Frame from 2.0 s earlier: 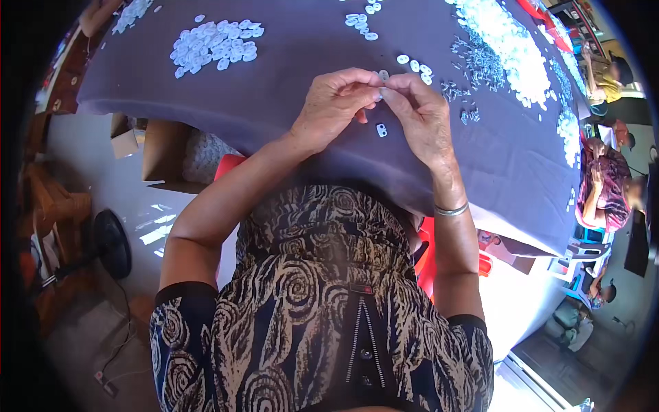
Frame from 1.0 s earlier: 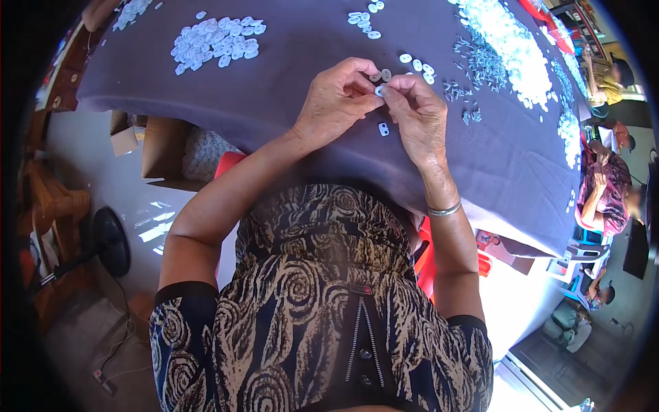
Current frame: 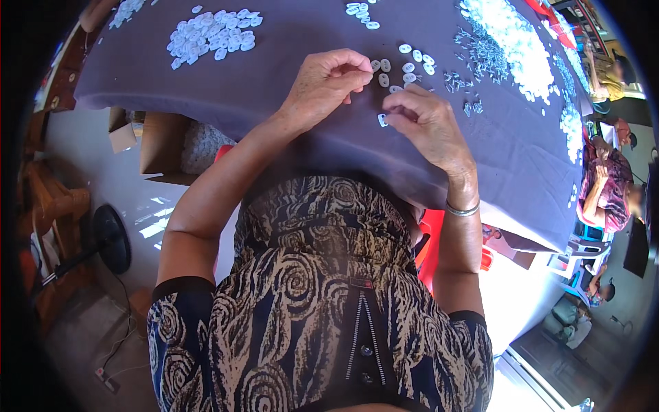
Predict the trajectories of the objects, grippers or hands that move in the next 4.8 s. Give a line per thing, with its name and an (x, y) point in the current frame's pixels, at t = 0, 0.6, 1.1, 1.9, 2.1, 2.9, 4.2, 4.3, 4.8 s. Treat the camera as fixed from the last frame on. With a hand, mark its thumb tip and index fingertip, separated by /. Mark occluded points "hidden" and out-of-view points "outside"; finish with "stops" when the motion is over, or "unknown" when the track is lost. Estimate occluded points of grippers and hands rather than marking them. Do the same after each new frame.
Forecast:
small white rectangular plastic insert: (383, 119) (391, 102) (387, 97) hidden hidden hidden (374, 81) stops
left hand: (369, 75)/(371, 72) (375, 82)/(374, 70) (384, 98)/(389, 84) (381, 91)/(387, 83) (380, 93)/(386, 86) (371, 78)/(378, 50) (369, 83)/(371, 58) stops
right hand: (394, 116)/(392, 104) (396, 100)/(400, 100) (395, 89)/(393, 88) (394, 91)/(395, 93) (394, 92)/(391, 93) (390, 97)/(393, 92) (379, 68)/(373, 68) stops

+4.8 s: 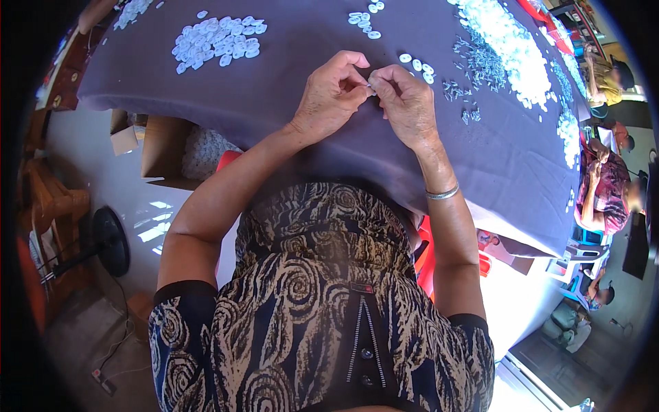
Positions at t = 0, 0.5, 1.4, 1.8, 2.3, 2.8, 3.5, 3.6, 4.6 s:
small white rectangular plastic insert: (372, 90) (373, 90) (365, 77) (365, 77) (369, 82) (377, 98) (377, 98) (377, 98) (384, 93)
left hand: (369, 90)/(367, 68) (371, 89)/(368, 67) (360, 80)/(359, 59) (361, 79)/(359, 58) (365, 83)/(364, 62) (372, 98)/(375, 74) (370, 97)/(373, 74) (371, 97)/(373, 74) (378, 90)/(381, 73)
right hand: (374, 79)/(373, 81) (376, 77)/(373, 79) (390, 89)/(390, 79) (387, 94)/(385, 82) (398, 87)/(394, 75) (391, 81)/(388, 74) (384, 87)/(380, 79) (383, 89)/(380, 83) (373, 102)/(379, 81)

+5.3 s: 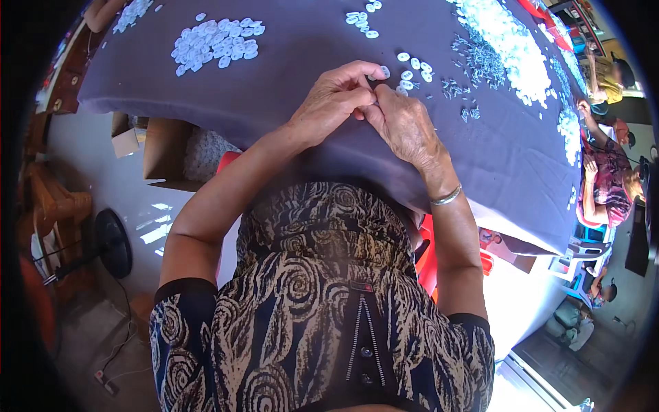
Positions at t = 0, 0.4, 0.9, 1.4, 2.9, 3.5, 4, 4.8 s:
white oval plastic shell: hidden hidden hidden hidden (368, 108) (391, 97) (390, 96) hidden
left hand: (371, 96)/(387, 81) (367, 97)/(387, 78) (365, 98)/(384, 78) (371, 90)/(384, 76) (368, 101)/(378, 75) (422, 104)/(431, 94) (420, 84)/(420, 94) (412, 81)/(413, 94)
right hand: (364, 108)/(380, 102) (362, 108)/(377, 107) (357, 109)/(373, 109) (358, 104)/(373, 102) (354, 116)/(377, 106) (376, 111)/(374, 99) (382, 124)/(376, 107) (378, 117)/(381, 104)

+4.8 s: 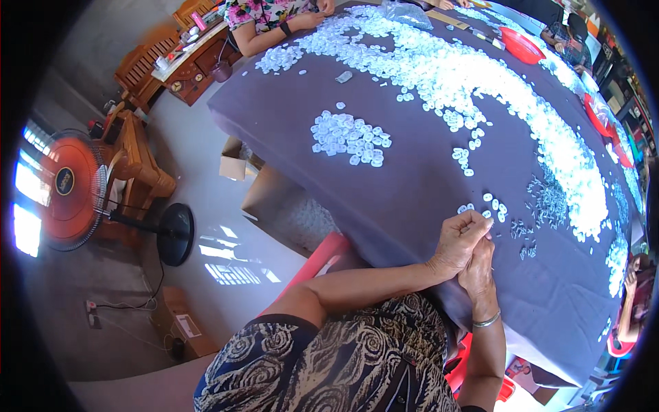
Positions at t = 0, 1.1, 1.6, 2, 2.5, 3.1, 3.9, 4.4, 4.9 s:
pile of assembled white cord locks: (349, 137) (349, 137) (346, 135) (327, 130) (312, 121) (305, 124) (279, 197) hidden hidden
left hand: (487, 221)/(486, 231) (482, 225)/(476, 223) (420, 161)/(422, 151) (371, 126)/(367, 120) (304, 153)/(302, 148) (345, 120)/(344, 107) (271, 158)/(269, 158) (347, 169)/(345, 156) (295, 165)/(290, 172)
right hand: (455, 244)/(461, 234) (424, 140)/(432, 149) (465, 206)/(467, 209) (467, 209)/(469, 209) (464, 211)/(468, 211) (462, 212)/(468, 212) (460, 213)/(466, 215) stops

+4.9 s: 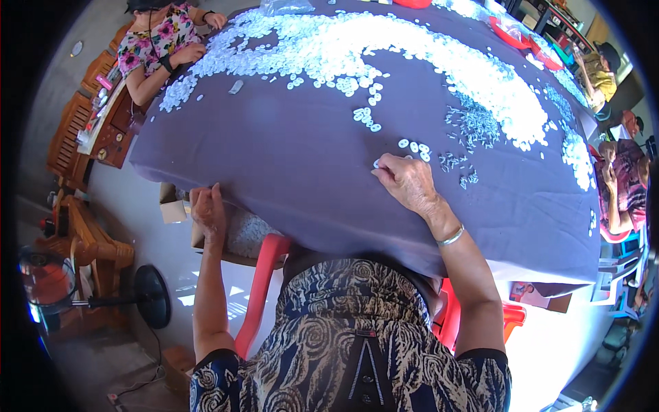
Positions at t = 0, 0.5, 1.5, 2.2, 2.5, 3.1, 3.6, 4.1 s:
handful of loose white plastic parts: hidden hidden (403, 55) (365, 72) (373, 106) (364, 145) (363, 159) (365, 153)
left hand: (216, 186)/(213, 195) (293, 144)/(287, 145) (322, 89)/(319, 79) (324, 88)/(320, 81) (315, 82)/(314, 81) (330, 103)/(320, 90) (340, 132)/(334, 117) (341, 135)/(342, 124)
right hand: (380, 171)/(385, 168) (382, 173)/(389, 171) (402, 61)/(410, 50) (364, 69)/(362, 58) (371, 99)/(368, 87) (369, 170)/(368, 136) (361, 173)/(363, 150) (414, 149)/(412, 143)

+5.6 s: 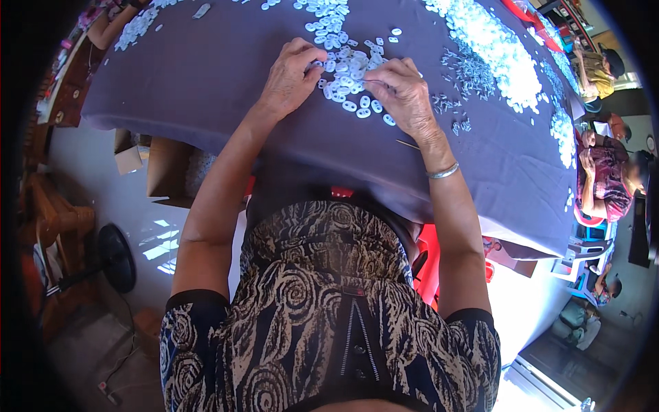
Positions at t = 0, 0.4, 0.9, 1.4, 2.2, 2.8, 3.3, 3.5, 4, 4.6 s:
small white rectangular plastic insert: hidden hidden hidden hidden (350, 89) (357, 81) (356, 79) (358, 81) (349, 79) (363, 90)
left hand: (319, 67)/(324, 56) (316, 63)/(325, 55) (310, 58)/(323, 56) (309, 56)/(322, 53) (335, 70)/(344, 60) (352, 83)/(354, 64) (353, 83)/(354, 65) (355, 87)/(358, 66) (344, 82)/(347, 60) (358, 92)/(361, 71)
right hand: (370, 87)/(369, 77) (370, 95)/(365, 89) (356, 89)/(346, 81) (360, 87)/(354, 79) (355, 91)/(359, 82) (363, 82)/(362, 78) (366, 86)/(362, 85) (368, 88)/(364, 88) (402, 68)/(403, 66) (423, 109)/(425, 106)

